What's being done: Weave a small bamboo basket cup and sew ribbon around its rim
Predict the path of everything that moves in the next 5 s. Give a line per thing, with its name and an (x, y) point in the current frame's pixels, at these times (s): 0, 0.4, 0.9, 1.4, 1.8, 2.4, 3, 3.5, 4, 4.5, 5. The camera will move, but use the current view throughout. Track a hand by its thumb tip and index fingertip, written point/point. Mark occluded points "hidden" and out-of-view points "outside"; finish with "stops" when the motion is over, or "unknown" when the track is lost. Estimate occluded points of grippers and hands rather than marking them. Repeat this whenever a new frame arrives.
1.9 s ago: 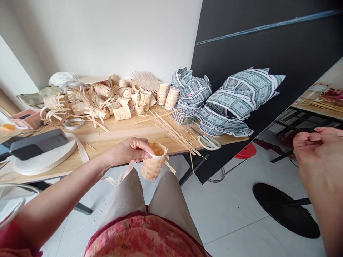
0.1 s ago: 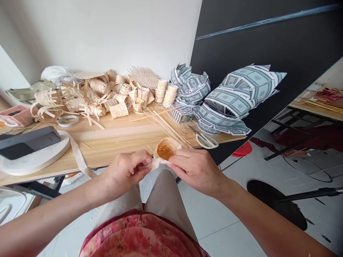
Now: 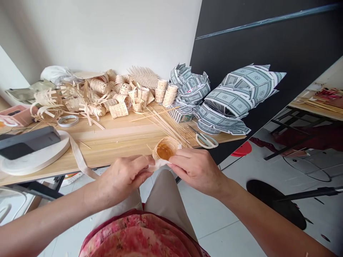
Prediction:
small woven bamboo cup: (166, 151) (163, 151) (156, 162) (157, 160) (156, 158) (156, 162) (153, 161) (152, 148) (153, 143) (150, 134) (146, 138)
cream ribbon: (156, 165) (154, 162) (127, 173) (124, 182) (123, 182) (117, 178) (115, 174) (118, 174) (120, 171) (126, 132) (121, 136)
needle with dark thread: hidden hidden hidden hidden hidden hidden hidden hidden hidden (184, 141) (159, 146)
left hand: (149, 169)/(153, 167) (151, 155)/(148, 159) (153, 150)/(154, 154) (158, 153)/(157, 155) (161, 153)/(156, 155) (150, 156)/(154, 162) (150, 155)/(156, 157) (162, 147)/(151, 150) (160, 144)/(156, 148) (143, 151)/(148, 152) (140, 156)/(146, 156)
right hand: (172, 159)/(177, 169) (169, 161)/(175, 171) (167, 161)/(171, 172) (169, 160)/(173, 172) (167, 159)/(168, 170) (165, 159)/(167, 167) (161, 155)/(166, 161) (157, 149)/(161, 155) (156, 148)/(159, 150) (191, 143)/(179, 151) (164, 146)/(168, 157)

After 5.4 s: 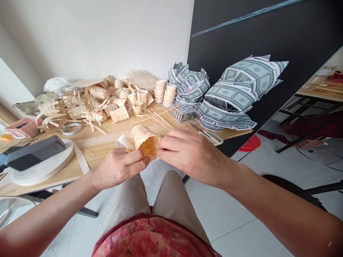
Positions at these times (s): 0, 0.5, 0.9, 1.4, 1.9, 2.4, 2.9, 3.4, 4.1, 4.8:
small woven bamboo cup: (145, 142) (146, 144) (155, 153) (156, 165) (158, 163) (157, 156) (156, 148) (155, 139) (153, 142) (145, 140)
cream ribbon: (123, 142) (124, 143) (83, 161) (121, 183) (122, 182) (121, 182) (120, 178) (124, 171) (128, 173) (124, 177)
needle with dark thread: (158, 148) (159, 151) (161, 154) (165, 163) (165, 164) (163, 158) (161, 152) (170, 143) (190, 134) (225, 161)
left hand: (143, 160)/(147, 160) (144, 161)/(146, 163) (153, 164)/(157, 167) (157, 168)/(161, 174) (159, 167)/(164, 174) (158, 162)/(161, 166) (154, 158)/(161, 158) (149, 149)/(161, 149) (149, 152)/(160, 150) (140, 150)/(151, 147)
right hand: (162, 148)/(170, 160) (161, 151)/(168, 160) (163, 153)/(164, 164) (168, 163)/(164, 168) (163, 162)/(164, 170) (163, 154)/(165, 162) (161, 147)/(162, 155) (177, 143)/(171, 142) (201, 129)/(191, 133) (224, 161)/(224, 161)

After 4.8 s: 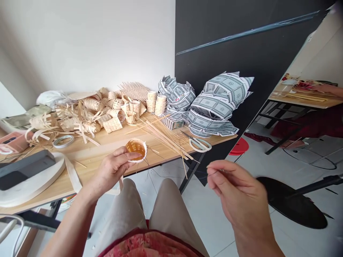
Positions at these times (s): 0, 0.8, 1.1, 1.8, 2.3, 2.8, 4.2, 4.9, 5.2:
small woven bamboo cup: (136, 151) (140, 163) (146, 171) (136, 156) (136, 158) (135, 158) (138, 157) (126, 155) (128, 158)
cream ribbon: (115, 190) (112, 195) (115, 198) (74, 181) (74, 181) (73, 181) (76, 183) (111, 193) (110, 195)
needle with dark thread: (208, 168) (201, 138) (171, 122) (145, 160) (143, 164) hidden (135, 170) (189, 167) (191, 159)
thin bamboo strip: hidden hidden hidden hidden hidden (152, 160) (217, 158) stops
left hand: (131, 161)/(141, 158) (137, 171)/(145, 167) (139, 178)/(149, 173) (135, 166)/(144, 162) (135, 168)/(145, 161) (133, 168)/(142, 160) (137, 168)/(145, 164) (123, 163)/(131, 158) (122, 169)/(130, 163)
right hand: (207, 168)/(207, 168) (207, 130)/(209, 133) (171, 123)/(174, 123) (147, 160)/(143, 164) (145, 165)/(141, 166) (152, 162)/(155, 166) (139, 179)/(139, 185) (200, 163)/(198, 166) (191, 151)/(194, 155)

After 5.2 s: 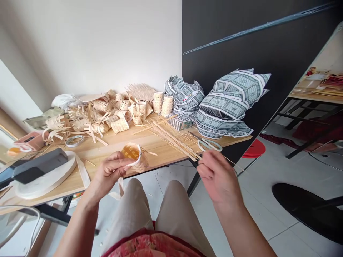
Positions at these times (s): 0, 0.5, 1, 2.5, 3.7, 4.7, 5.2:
small woven bamboo cup: (135, 157) (145, 167) (145, 167) (128, 151) (142, 156) (141, 154) (144, 155)
cream ribbon: (118, 193) (122, 196) (122, 193) (78, 183) (84, 187) (87, 189) (87, 189)
needle with dark thread: (199, 160) (155, 162) (166, 174) (216, 172) (147, 162) (152, 171) (160, 163)
left hand: (129, 168)/(137, 162) (135, 177)/(144, 173) (137, 175)/(147, 170) (123, 152)/(122, 154) (142, 161)/(143, 160) (139, 165)/(148, 162) (142, 168)/(151, 166)
right hand: (199, 152)/(202, 156) (156, 162)/(156, 162) (166, 172)/(170, 177) (225, 180)/(227, 168) (157, 164)/(145, 161) (157, 167)/(153, 170) (162, 161)/(158, 160)

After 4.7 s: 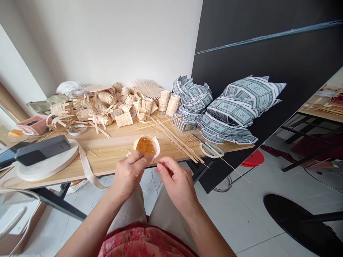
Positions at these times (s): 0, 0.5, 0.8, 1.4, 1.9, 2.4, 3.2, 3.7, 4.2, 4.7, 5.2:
small woven bamboo cup: (146, 148) (149, 151) (150, 154) (158, 169) (151, 173) (150, 162) (148, 159) (148, 160) (152, 167) (158, 184) (162, 185)
cream ribbon: (91, 176) (90, 176) (90, 175) (121, 192) (116, 194) (117, 189) (127, 160) (128, 160) (130, 162) (122, 195) (125, 192)
needle with dark thread: (156, 166) (164, 160) (159, 160) (193, 145) (274, 133) (234, 144) (158, 166) (158, 167) (160, 168) (164, 183) (166, 187)
left hand: (143, 159)/(152, 157) (146, 162)/(154, 161) (153, 169)/(158, 171) (159, 171)/(159, 173) (151, 170)/(152, 169) (149, 169)/(153, 172) (141, 177)/(146, 179) (143, 177)/(146, 180) (148, 180)/(152, 183) (157, 187)/(159, 195) (161, 189)/(162, 198)
right hand: (161, 163)/(157, 166) (167, 158)/(163, 156) (163, 158)/(160, 165) (201, 131)/(202, 135) (278, 129)/(274, 125) unknown

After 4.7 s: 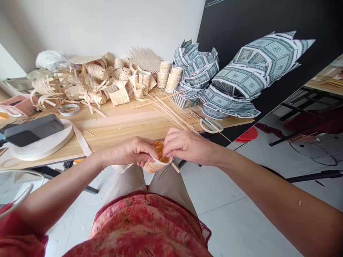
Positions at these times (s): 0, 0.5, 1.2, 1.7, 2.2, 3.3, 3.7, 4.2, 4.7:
small woven bamboo cup: (157, 157) (161, 158) (162, 158) (160, 150) (157, 140) (153, 139) (149, 132) (145, 119) (146, 124)
cream ribbon: (121, 168) (124, 166) (124, 167) (122, 164) (122, 162) (83, 143) (120, 157) (112, 157) (116, 160)
needle with dark thread: (163, 156) (165, 159) (164, 159) (162, 152) (158, 144) (155, 140) (168, 137) (163, 152) (171, 139)
left hand: (156, 160)/(159, 167) (161, 161)/(162, 170) (162, 161)/(160, 170) (160, 156)/(159, 162) (156, 150)/(160, 155) (151, 149)/(159, 151) (142, 143)/(155, 144) (141, 129)/(150, 130) (143, 127)/(152, 127)
right hand: (165, 152)/(163, 159) (164, 156)/(166, 165) (163, 156)/(165, 164) (160, 150)/(165, 157) (158, 144)/(162, 150) (160, 139)/(157, 144) (174, 141)/(170, 135) (168, 159)/(165, 160) (177, 136)/(173, 139)

